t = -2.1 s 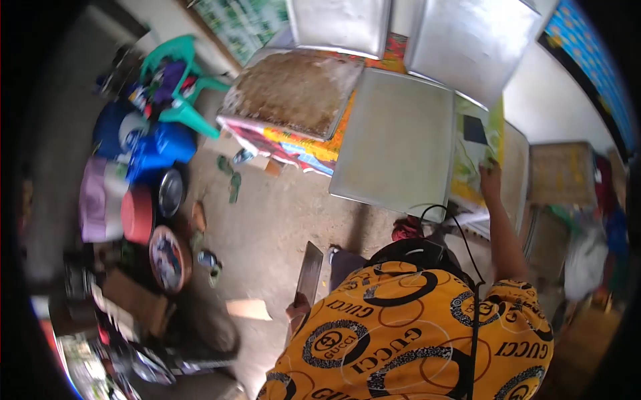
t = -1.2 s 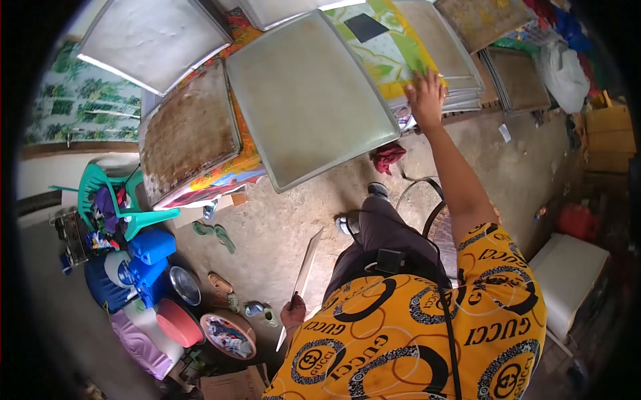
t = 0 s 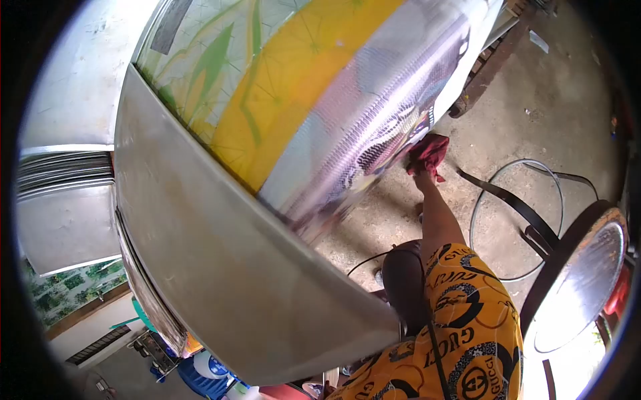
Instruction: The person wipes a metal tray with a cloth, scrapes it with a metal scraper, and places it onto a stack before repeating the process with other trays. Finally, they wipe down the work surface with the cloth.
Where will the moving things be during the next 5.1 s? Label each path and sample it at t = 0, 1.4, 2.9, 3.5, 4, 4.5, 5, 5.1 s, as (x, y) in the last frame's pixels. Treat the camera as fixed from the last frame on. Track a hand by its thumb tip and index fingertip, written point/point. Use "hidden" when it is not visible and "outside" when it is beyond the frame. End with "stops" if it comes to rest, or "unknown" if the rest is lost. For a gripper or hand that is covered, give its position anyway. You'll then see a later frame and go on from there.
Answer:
silver metal baking tray: (215, 260) (215, 260) (192, 186) hidden (65, 69) (68, 61) stops
metal baking tray with stained underside: hidden (315, 374) (386, 382) (386, 382) (375, 376) (371, 382) outside outside
dark red cloth: (430, 155) (541, 26) outside stops
left hand: (312, 383)/(319, 379) (313, 395)/(312, 389) outside/(397, 397) outside/(393, 398) outside outside outside unknown

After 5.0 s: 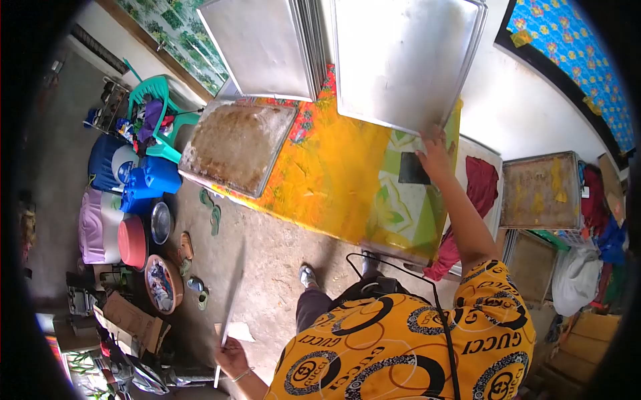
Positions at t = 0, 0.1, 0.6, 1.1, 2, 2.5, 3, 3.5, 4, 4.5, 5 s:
metal baking tray with stained underside: (230, 300) (217, 304) (274, 276) (324, 249) (332, 258) (325, 256) stops
dark flat metal scraper: (414, 168) (414, 168) (414, 168) (414, 167) (389, 283) (371, 268) (372, 239) (345, 245) (331, 235) (320, 224) (350, 221)
left hand: (217, 341)/(220, 339) (207, 348)/(211, 345) (260, 321)/(254, 309) (324, 287)/(325, 276) (339, 294)/(345, 287) (333, 292)/(341, 288) stops
right hand: (418, 151)/(423, 129) (429, 165)/(436, 146) (432, 194)/(439, 177) (418, 174)/(444, 164) (406, 293)/(402, 283) (390, 271)/(382, 265) (390, 239)/(381, 228) (366, 243)/(357, 235) (352, 230)/(344, 225) (334, 219)/(330, 215) (375, 206)/(368, 201)

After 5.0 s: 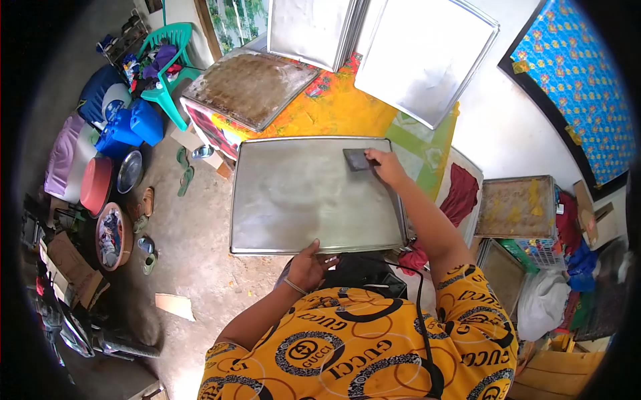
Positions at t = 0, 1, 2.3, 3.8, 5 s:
metal baking tray with stained underside: (317, 194) (317, 196) (319, 192) (315, 204) (304, 199)
dark red cloth: (460, 198) (460, 198) (460, 198) (469, 252) (264, 169)
dark flat metal scraper: (358, 159) (352, 155) (420, 146) (414, 152) (414, 152)
left hand: (318, 239)/(327, 241) (318, 241)/(326, 242) (317, 241)/(326, 239) (320, 249)/(329, 247) (325, 254)/(332, 255)
right hand: (377, 162)/(372, 154) (372, 162)/(365, 152) (415, 150)/(417, 151) (518, 181)/(511, 169) (254, 180)/(270, 152)

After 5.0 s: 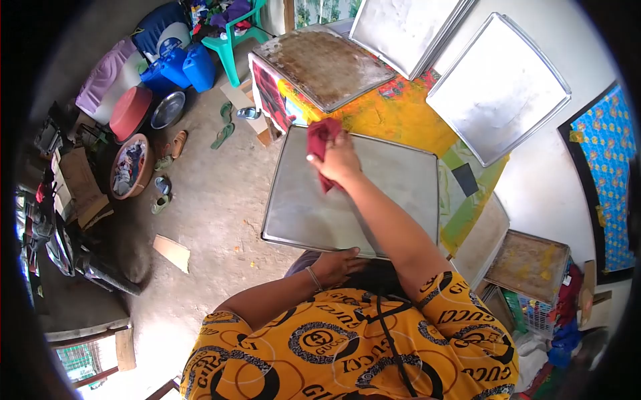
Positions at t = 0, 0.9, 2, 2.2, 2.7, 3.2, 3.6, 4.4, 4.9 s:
metal baking tray with stained underside: (356, 192) (364, 199) (353, 194) (356, 190) (349, 201) (350, 217) (361, 172) (369, 181) (379, 184)
dark red cloth: (324, 150) (395, 239) (299, 150) (275, 226) (459, 210) (455, 234) stops
left hand: (360, 252)/(363, 255) (352, 246)/(358, 246) (355, 254)/(357, 251) (354, 256)/(359, 253) (341, 245)/(345, 236) (285, 219)/(306, 223) (159, 181)/(184, 153) (248, 196)/(254, 208) (267, 199)/(269, 204)
right hand: (311, 157)/(334, 135) (404, 260)/(403, 237) (299, 162)/(300, 149) (278, 225)/(267, 213) (462, 198)/(463, 188) (436, 250)/(448, 215) (480, 179)/(469, 174) (491, 201)/(477, 189) (464, 224)/(484, 205)

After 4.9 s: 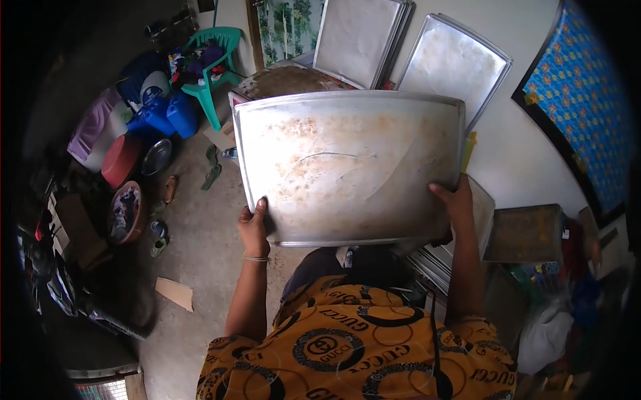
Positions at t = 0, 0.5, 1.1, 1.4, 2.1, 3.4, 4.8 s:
metal baking tray with stained underside: (351, 168) (347, 173) (343, 131) (354, 108) (467, 48) (452, 82) (451, 85)
left hand: (261, 199)/(263, 205) (263, 200)/(260, 206) (263, 190)/(269, 192) (281, 180)/(295, 172) (389, 169)/(383, 149) (390, 172)/(384, 155) (387, 172)/(383, 156)
right hand: (433, 186)/(449, 170) (426, 189)/(445, 178) (465, 200)/(461, 197) (418, 174)/(393, 174) (519, 82)/(512, 80) (485, 101)/(483, 107) (414, 200)/(430, 185)

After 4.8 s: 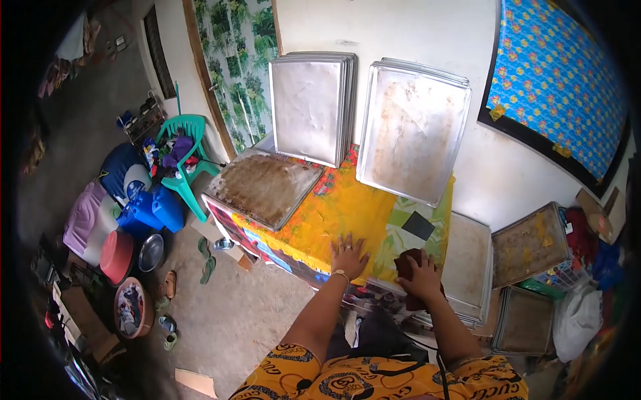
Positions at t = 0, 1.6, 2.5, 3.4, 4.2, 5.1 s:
dark red cloth: (411, 275) (411, 275) (411, 275) (412, 278) (364, 215) (307, 226)

